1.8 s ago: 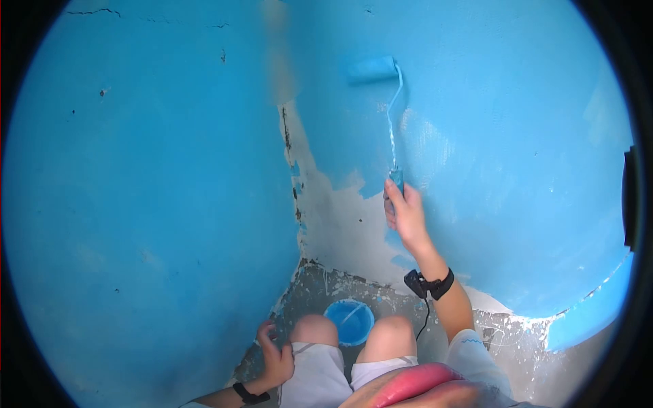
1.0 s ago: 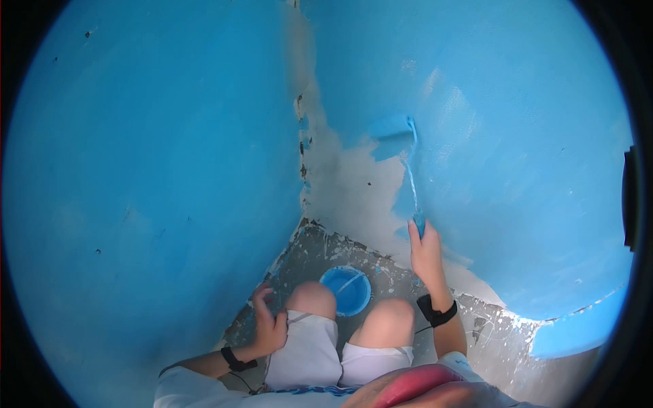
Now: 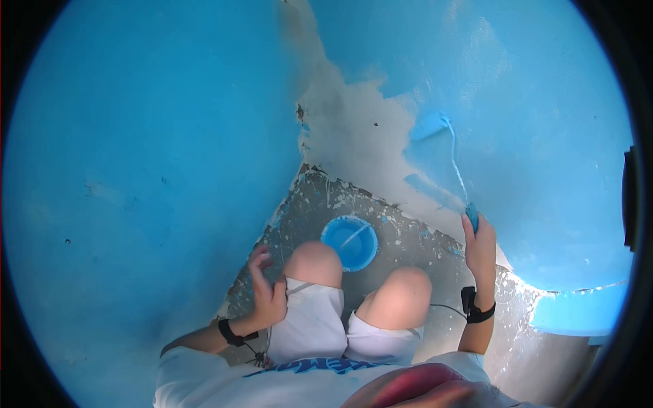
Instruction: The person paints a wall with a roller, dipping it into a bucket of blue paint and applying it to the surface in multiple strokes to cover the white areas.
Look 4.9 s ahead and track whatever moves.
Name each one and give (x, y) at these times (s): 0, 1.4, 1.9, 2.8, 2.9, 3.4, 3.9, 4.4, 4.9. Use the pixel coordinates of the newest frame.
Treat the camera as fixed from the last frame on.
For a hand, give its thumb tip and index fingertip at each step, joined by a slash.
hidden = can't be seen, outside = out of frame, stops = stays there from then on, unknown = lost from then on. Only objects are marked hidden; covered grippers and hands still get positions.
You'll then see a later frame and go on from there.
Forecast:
blue paint roller: (453, 159) (408, 245) (374, 258) (363, 252) (364, 253) (372, 261) (364, 264) (368, 266) (372, 269)
left hand: (281, 279)/(269, 253) (272, 286)/(258, 261) (267, 288)/(252, 260) stops
right hand: (466, 214)/(471, 224) (431, 281)/(435, 286) (394, 279)/(402, 290) (374, 263)/(386, 281) (378, 267)/(388, 283) (381, 301)/(387, 291) (384, 292)/(390, 290) (383, 298)/(388, 299) (383, 299)/(388, 299)

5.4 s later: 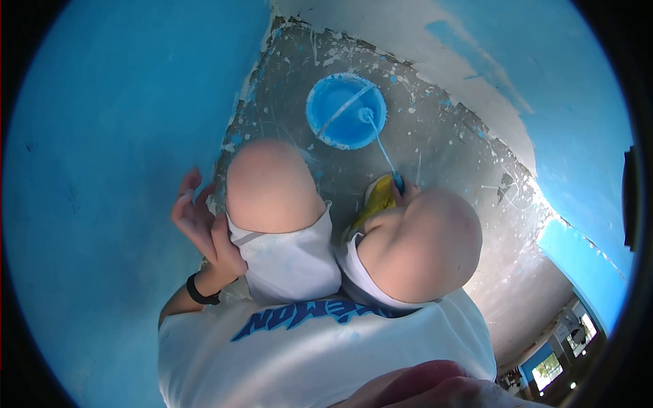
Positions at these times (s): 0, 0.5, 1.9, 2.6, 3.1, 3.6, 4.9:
blue paint roller: (380, 142) (423, 121) outside outside outside outside outside
left hand: (221, 216)/(187, 186) (217, 196)/(189, 169) (296, 137)/(288, 93) (289, 143)/(280, 103) (289, 144)/(281, 101) (289, 141)/(279, 100) (296, 118)/(290, 79)
right hand: (399, 188)/(405, 189) (439, 194)/(441, 195) (548, 109)/(539, 130) (497, 38)/(500, 65) (453, 16)/(469, 41) (492, 79)/(501, 96) outside

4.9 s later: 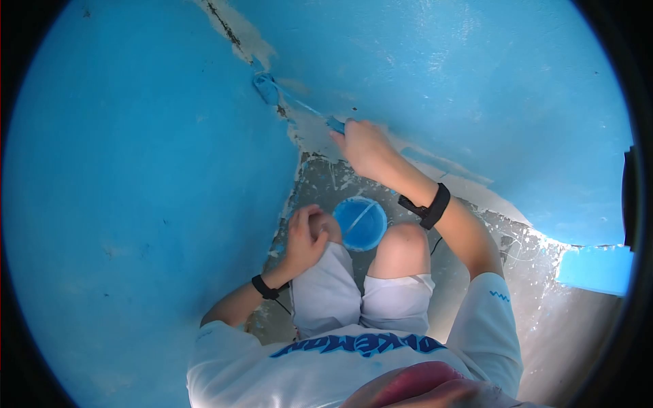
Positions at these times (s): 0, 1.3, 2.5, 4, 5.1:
blue paint roller: (299, 103) (397, 140) (431, 169) (463, 100) (456, 158)
left hand: (323, 230)/(318, 209) (319, 234)/(312, 214) (319, 238)/(311, 219) (320, 242)/(312, 220) (313, 248)/(304, 225)
right hand: (339, 133)/(358, 144) (433, 182)/(444, 187) (451, 210)/(459, 214) (459, 174)/(453, 191) (448, 210)/(447, 218)

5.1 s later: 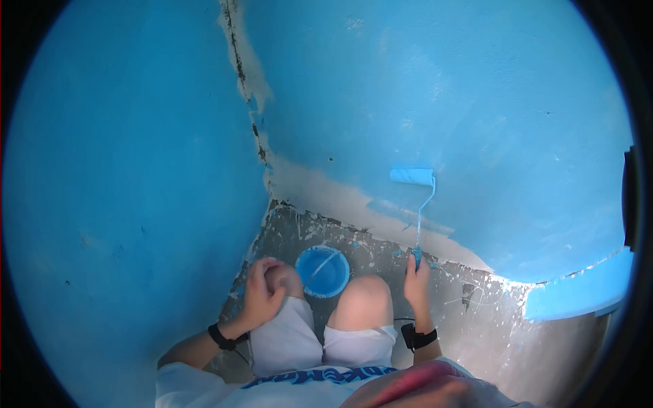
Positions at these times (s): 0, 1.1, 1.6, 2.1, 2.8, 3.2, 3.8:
blue paint roller: (420, 209) (320, 113) (305, 109) (329, 117) (325, 123) (339, 104) (312, 97)
left hand: (282, 285)/(275, 262) (278, 283)/(271, 262) (282, 281)/(277, 256) (281, 280)/(274, 257) (288, 282)/(279, 259) (287, 282)/(279, 256) (266, 284)/(252, 259)
right hand: (412, 257)/(410, 265) (331, 173)/(335, 183) (344, 157)/(360, 175) (373, 160)/(390, 178) (369, 167)/(389, 182) (393, 163)/(415, 186) (358, 146)/(380, 164)

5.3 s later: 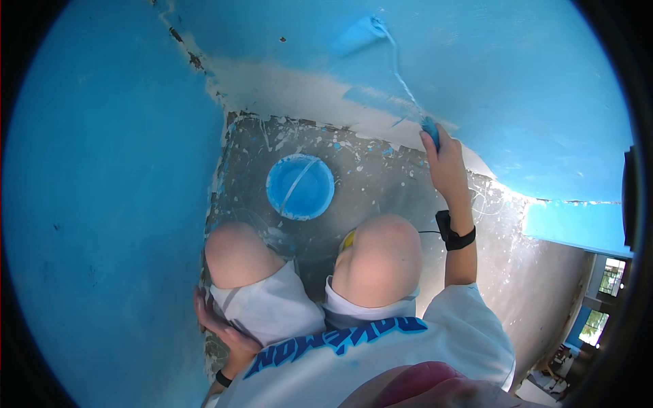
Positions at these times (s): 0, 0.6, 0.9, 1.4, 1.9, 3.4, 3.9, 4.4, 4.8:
blue paint roller: (396, 71) (452, 141) (346, 98) (460, 156) (426, 144) (309, 94) (347, 109) (278, 104) (317, 126)
right hand: (425, 134)/(431, 135) (462, 185)/(467, 187) (386, 142)/(400, 142) (470, 196)/(476, 201) (444, 185)/(453, 188) (345, 142)/(358, 146) (377, 154)/(392, 158) (312, 128)/(330, 128) (358, 165)/(369, 166)

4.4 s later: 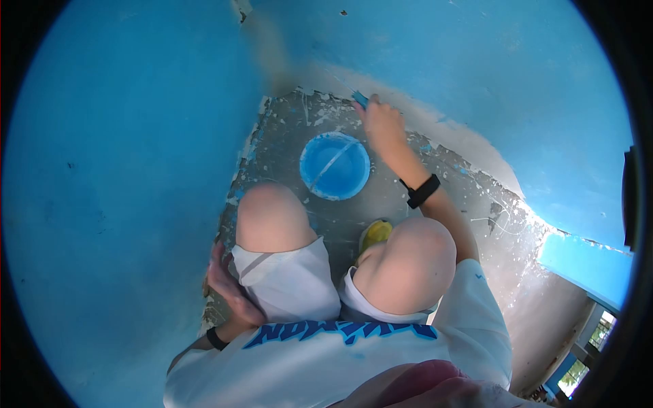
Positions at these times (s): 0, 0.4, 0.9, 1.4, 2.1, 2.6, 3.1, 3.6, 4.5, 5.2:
blue paint roller: (329, 76) (366, 106) (385, 186) (355, 177) (353, 170) (352, 175) (351, 173) (356, 169) (363, 202) (356, 189)
right hand: (361, 107)/(378, 111) (402, 152)/(411, 157) (413, 220)/(415, 230) (377, 195)/(391, 215) (378, 183)/(401, 198) (394, 184)/(409, 176) (374, 184)/(387, 178) (381, 172)/(403, 189) (397, 231)/(405, 230) (383, 222)/(389, 223)

